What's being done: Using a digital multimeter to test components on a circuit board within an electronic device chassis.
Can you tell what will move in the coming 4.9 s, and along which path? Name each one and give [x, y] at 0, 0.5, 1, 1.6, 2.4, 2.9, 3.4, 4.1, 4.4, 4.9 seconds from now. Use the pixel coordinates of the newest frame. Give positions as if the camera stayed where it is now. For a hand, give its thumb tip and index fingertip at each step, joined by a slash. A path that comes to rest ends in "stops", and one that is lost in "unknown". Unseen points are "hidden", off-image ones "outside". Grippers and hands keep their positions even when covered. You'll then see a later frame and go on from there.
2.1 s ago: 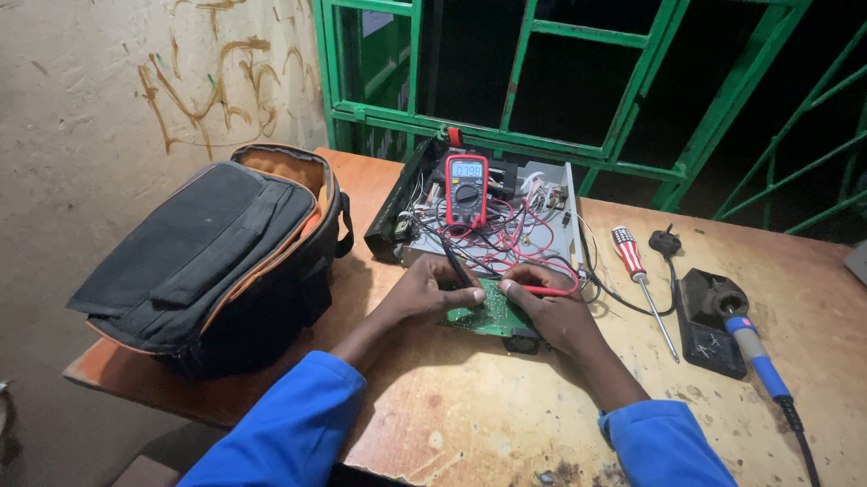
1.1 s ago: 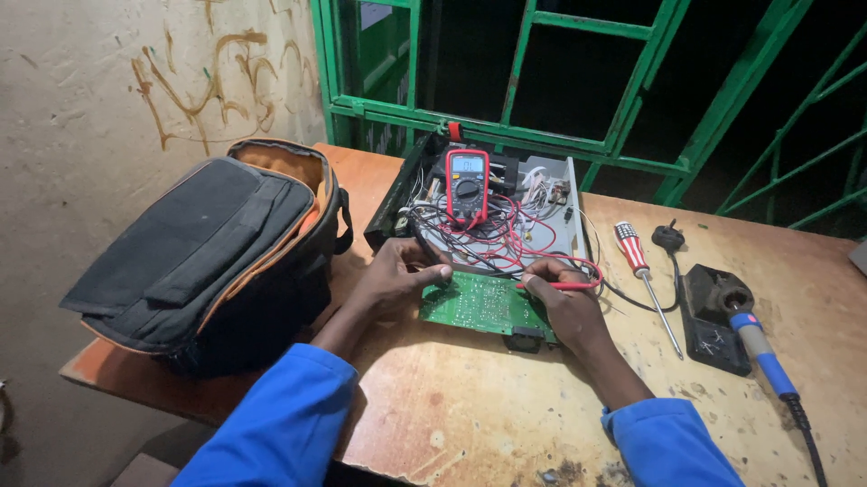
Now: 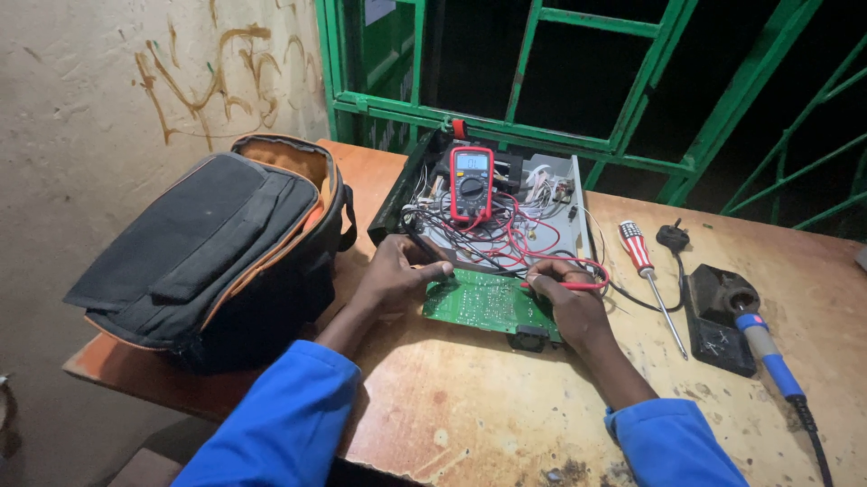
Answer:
left hand: [450, 270]/[450, 262] [450, 269]/[449, 263] [452, 271]/[454, 263] [454, 269]/[451, 263] [454, 267]/[450, 261] [454, 260]/[450, 255] [458, 257]/[453, 253] stops

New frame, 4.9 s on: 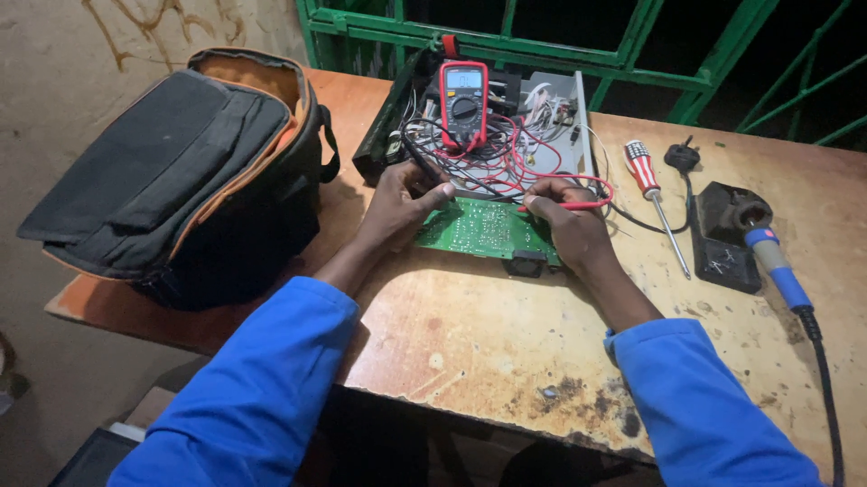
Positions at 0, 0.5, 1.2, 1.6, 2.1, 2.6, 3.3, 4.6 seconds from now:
black multimeter probe: [424, 166] [426, 167] [426, 171] [428, 176] [428, 183] stops
left hand: [453, 188]/[448, 185] [454, 187]/[451, 185] [455, 187]/[451, 183] [455, 198]/[449, 191] stops

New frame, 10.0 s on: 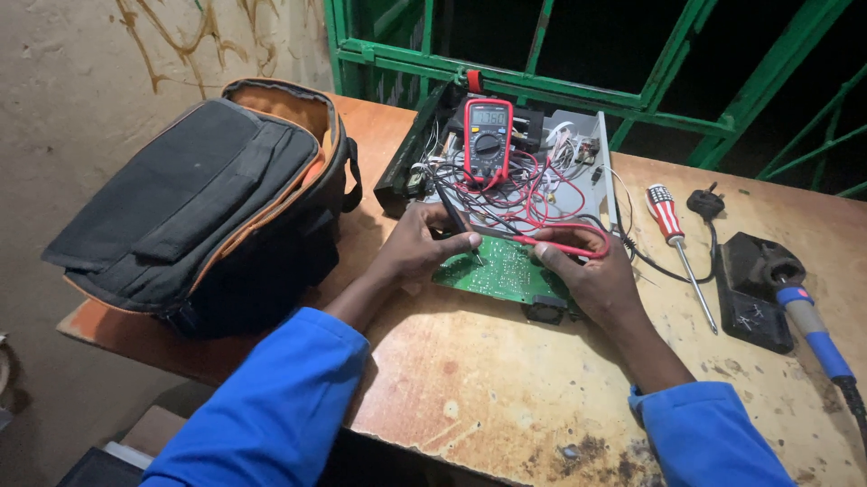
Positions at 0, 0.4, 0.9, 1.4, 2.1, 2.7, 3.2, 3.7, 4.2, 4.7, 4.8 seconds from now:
red multimeter probe: [554, 246] [546, 249] [544, 251] [534, 246] [528, 247] [526, 246] [520, 248] [545, 237] [545, 255] stops
right hand: [535, 249]/[535, 236] [539, 253]/[529, 241] [531, 254]/[524, 242] [523, 252]/[515, 235] [515, 250]/[509, 233] [512, 246]/[507, 230] [511, 250]/[503, 232] [528, 243]/[522, 226] [530, 262]/[525, 251] stops

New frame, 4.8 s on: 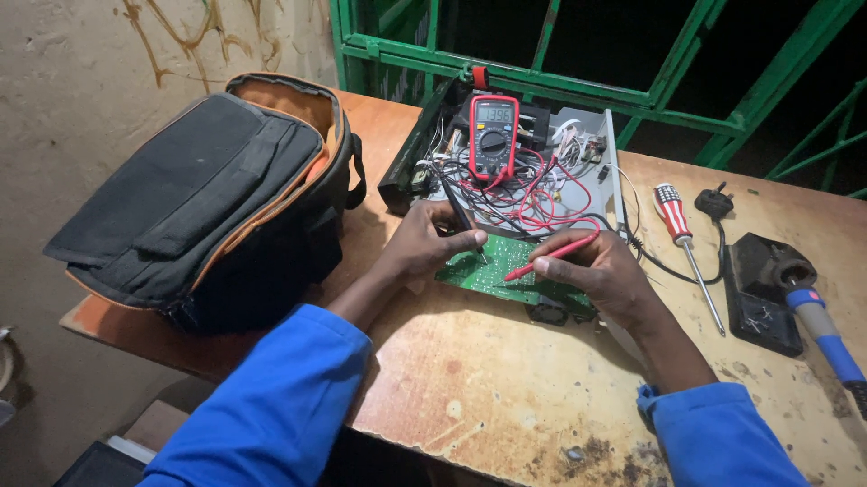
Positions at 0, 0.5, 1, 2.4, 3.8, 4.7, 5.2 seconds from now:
red multimeter probe: [549, 258] [549, 255] [541, 257] [535, 257] [564, 243] [579, 252] [577, 251]
right hand: [536, 266]/[533, 256] [534, 264]/[531, 254] [528, 271]/[524, 259] [520, 270]/[515, 257] [547, 245]/[545, 241] [549, 258]/[548, 246] [546, 262]/[547, 248]

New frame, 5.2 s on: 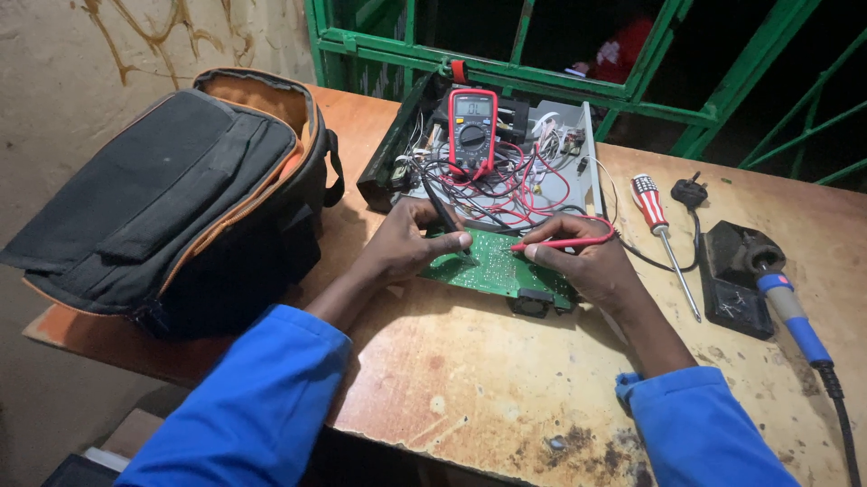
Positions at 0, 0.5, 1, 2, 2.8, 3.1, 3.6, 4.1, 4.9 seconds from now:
red multimeter probe: [555, 243] [557, 243] [556, 244] [577, 231] [571, 237] stops
black multimeter probe: [444, 216] [444, 216] [444, 215] [474, 207] [472, 220] stops
left hand: [469, 242]/[464, 234] [470, 238]/[464, 232] [470, 239]/[465, 232] [499, 240]/[495, 218] [503, 252]/[499, 236] stops
right hand: [525, 255]/[526, 242] [523, 258]/[523, 244] [524, 255]/[523, 241] [546, 242]/[546, 228] [538, 247]/[539, 232] stops

